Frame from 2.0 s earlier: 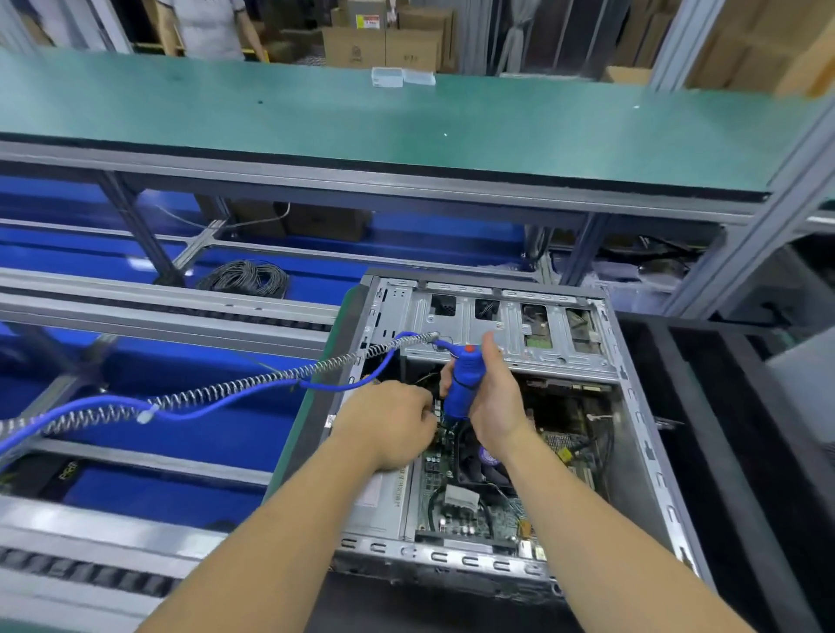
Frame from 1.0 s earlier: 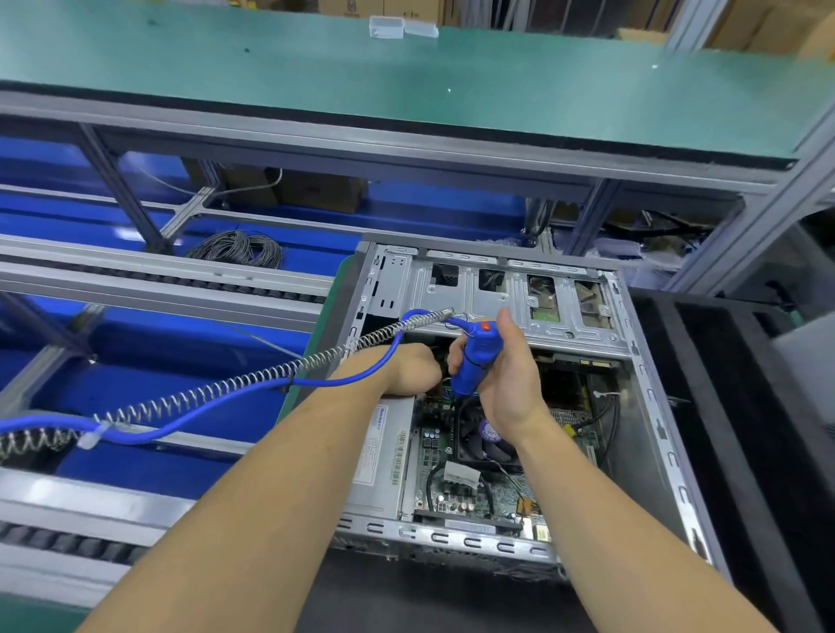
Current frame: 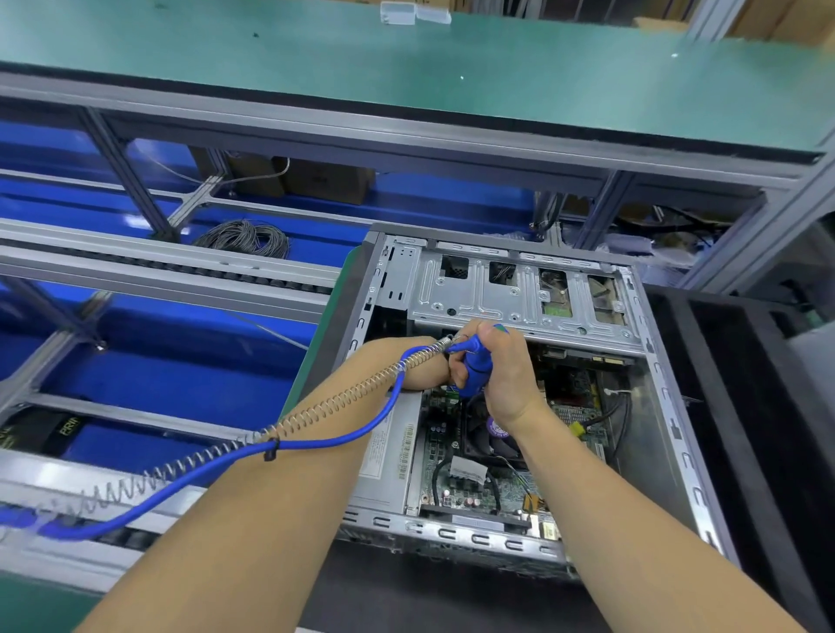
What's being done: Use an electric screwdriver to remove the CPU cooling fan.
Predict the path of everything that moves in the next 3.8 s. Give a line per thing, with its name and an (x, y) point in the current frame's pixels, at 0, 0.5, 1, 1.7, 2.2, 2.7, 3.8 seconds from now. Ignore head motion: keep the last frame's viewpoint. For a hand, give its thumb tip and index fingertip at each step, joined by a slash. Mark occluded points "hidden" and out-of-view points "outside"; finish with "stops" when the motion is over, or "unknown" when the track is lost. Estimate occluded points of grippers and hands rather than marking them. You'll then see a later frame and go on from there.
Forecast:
blue electric screwdriver: (475, 367) (532, 338) (573, 375) (574, 380) (599, 393) (593, 410) (511, 394)
right hand: (473, 325)/(456, 354) (549, 287)/(506, 320) (588, 323)/(554, 358) (577, 336)/(561, 366) (616, 335)/(576, 380) (604, 351)/(569, 395) (525, 331)/(496, 383)

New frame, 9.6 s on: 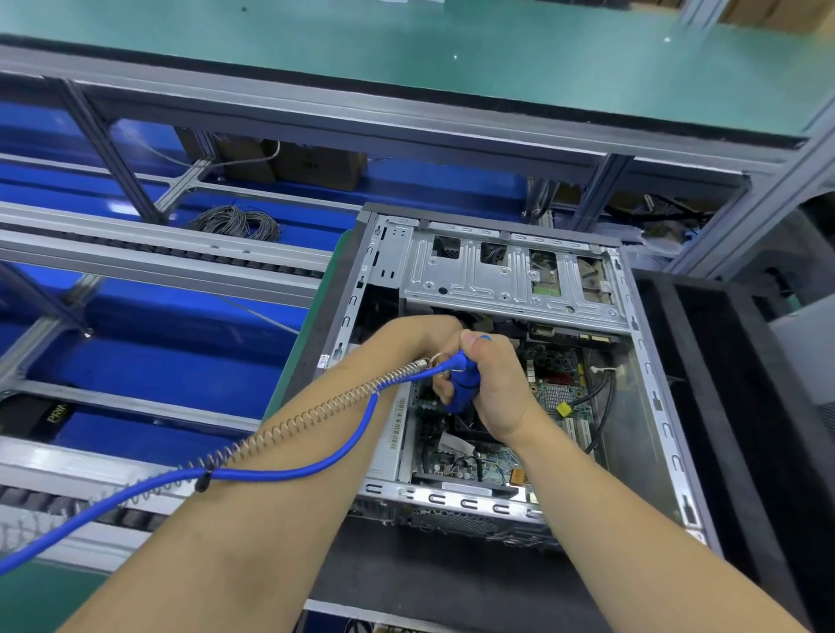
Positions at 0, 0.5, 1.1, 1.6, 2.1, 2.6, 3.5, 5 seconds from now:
blue electric screwdriver: hidden (507, 312) (357, 354) outside outside hidden hidden hidden
CPU cooling fan with heatsink: (472, 418) (472, 418) (472, 418) (472, 418) (472, 418) (479, 413) (492, 405) (737, 327)

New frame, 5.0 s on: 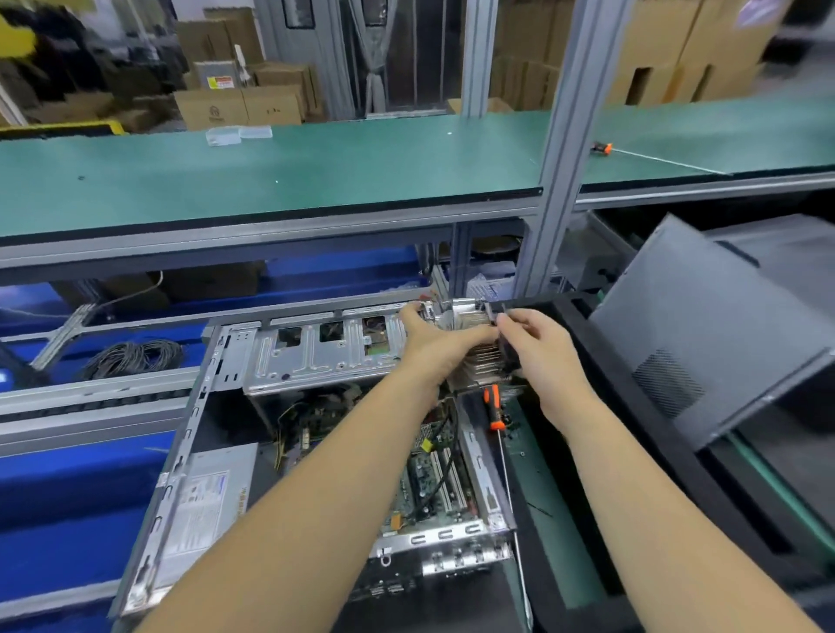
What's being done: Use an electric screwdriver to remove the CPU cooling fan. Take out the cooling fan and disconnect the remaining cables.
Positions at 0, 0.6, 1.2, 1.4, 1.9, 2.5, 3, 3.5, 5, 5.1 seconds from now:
CPU cooling fan with heatsink: (476, 346) (591, 364) (616, 411) (619, 423) (653, 472) (638, 494) (639, 487) stops
left hand: (500, 332)/(425, 303) (612, 355)/(541, 319) (630, 389)/(558, 364) (631, 412)/(571, 372) (605, 382)/(578, 353) (582, 391)/(584, 401) (376, 363)/(373, 372) (312, 413)/(305, 425) stops
right hand: (498, 319)/(495, 314) (595, 367)/(595, 352) (643, 392)/(632, 386) (642, 388)/(629, 399) (667, 434)/(663, 457) (636, 444)/(639, 457) (411, 325)/(423, 370) (358, 506)/(374, 498) (368, 437)/(384, 449) (368, 442)/(386, 456)

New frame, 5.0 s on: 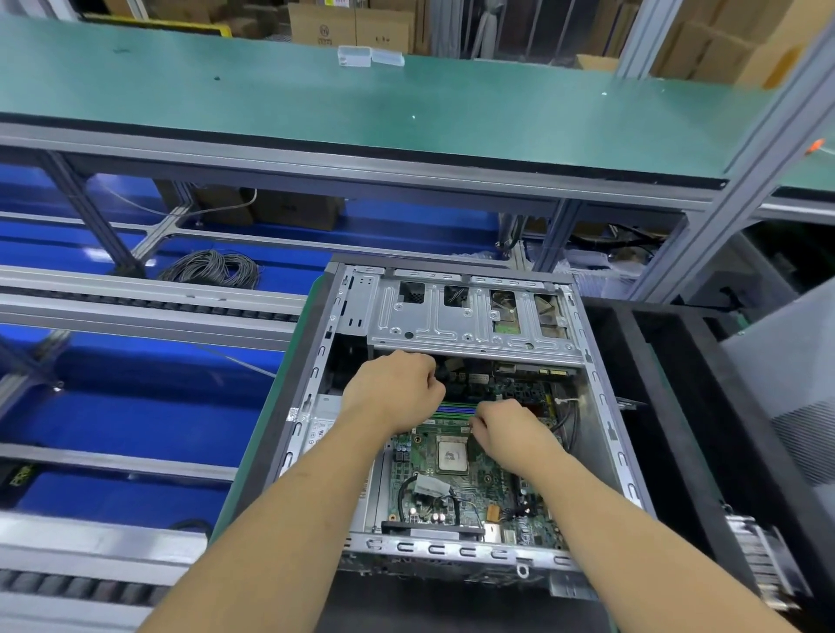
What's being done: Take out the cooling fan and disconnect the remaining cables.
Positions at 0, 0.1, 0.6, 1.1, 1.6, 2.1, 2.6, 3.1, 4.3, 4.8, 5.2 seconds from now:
square CPU chip: (453, 456) (453, 456) (447, 455) (447, 455) (520, 357) (607, 377) hidden hidden hidden hidden hidden
left hand: (428, 377)/(417, 391) (428, 376)/(416, 391) (427, 379)/(416, 390) (428, 378)/(416, 390) (424, 374)/(412, 388) (415, 379)/(404, 393) (414, 379)/(400, 393) (417, 374)/(405, 389) (400, 389)/(393, 415) unknown
right hand: (472, 416)/(488, 434) (472, 422)/(492, 442) (451, 468)/(457, 440) (450, 477)/(457, 452) (524, 361)/(517, 327) (609, 387)/(615, 371) (578, 398)/(577, 396) (621, 308)/(598, 302) (512, 415)/(514, 413) unknown

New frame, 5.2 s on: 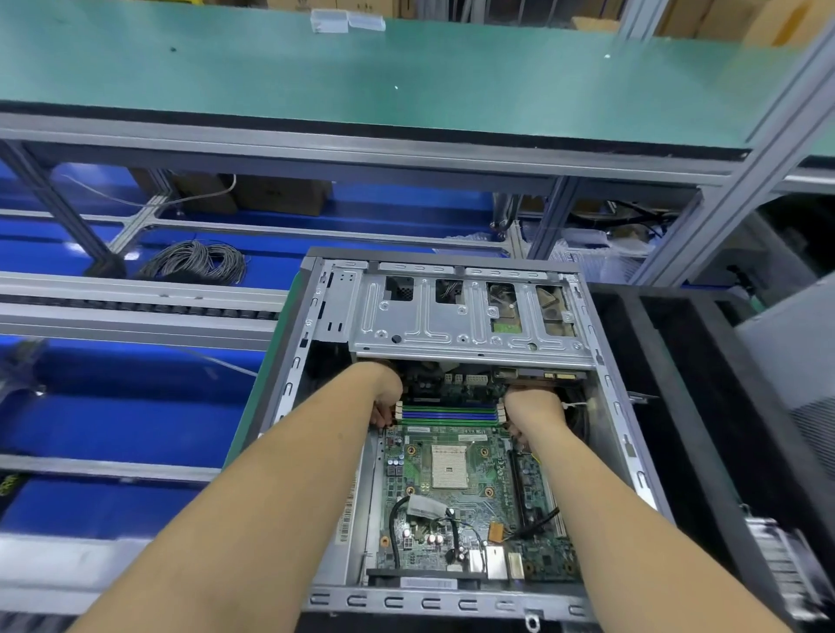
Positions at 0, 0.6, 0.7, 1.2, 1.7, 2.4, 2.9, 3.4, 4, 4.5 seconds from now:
square CPU chip: hidden hidden hidden hidden hidden (588, 400) (588, 400) (588, 400) (584, 374) (580, 355)
green RAM stick: (449, 422) (446, 421) (447, 421) (448, 420) (457, 423) (685, 355) (590, 442) hidden hidden hidden

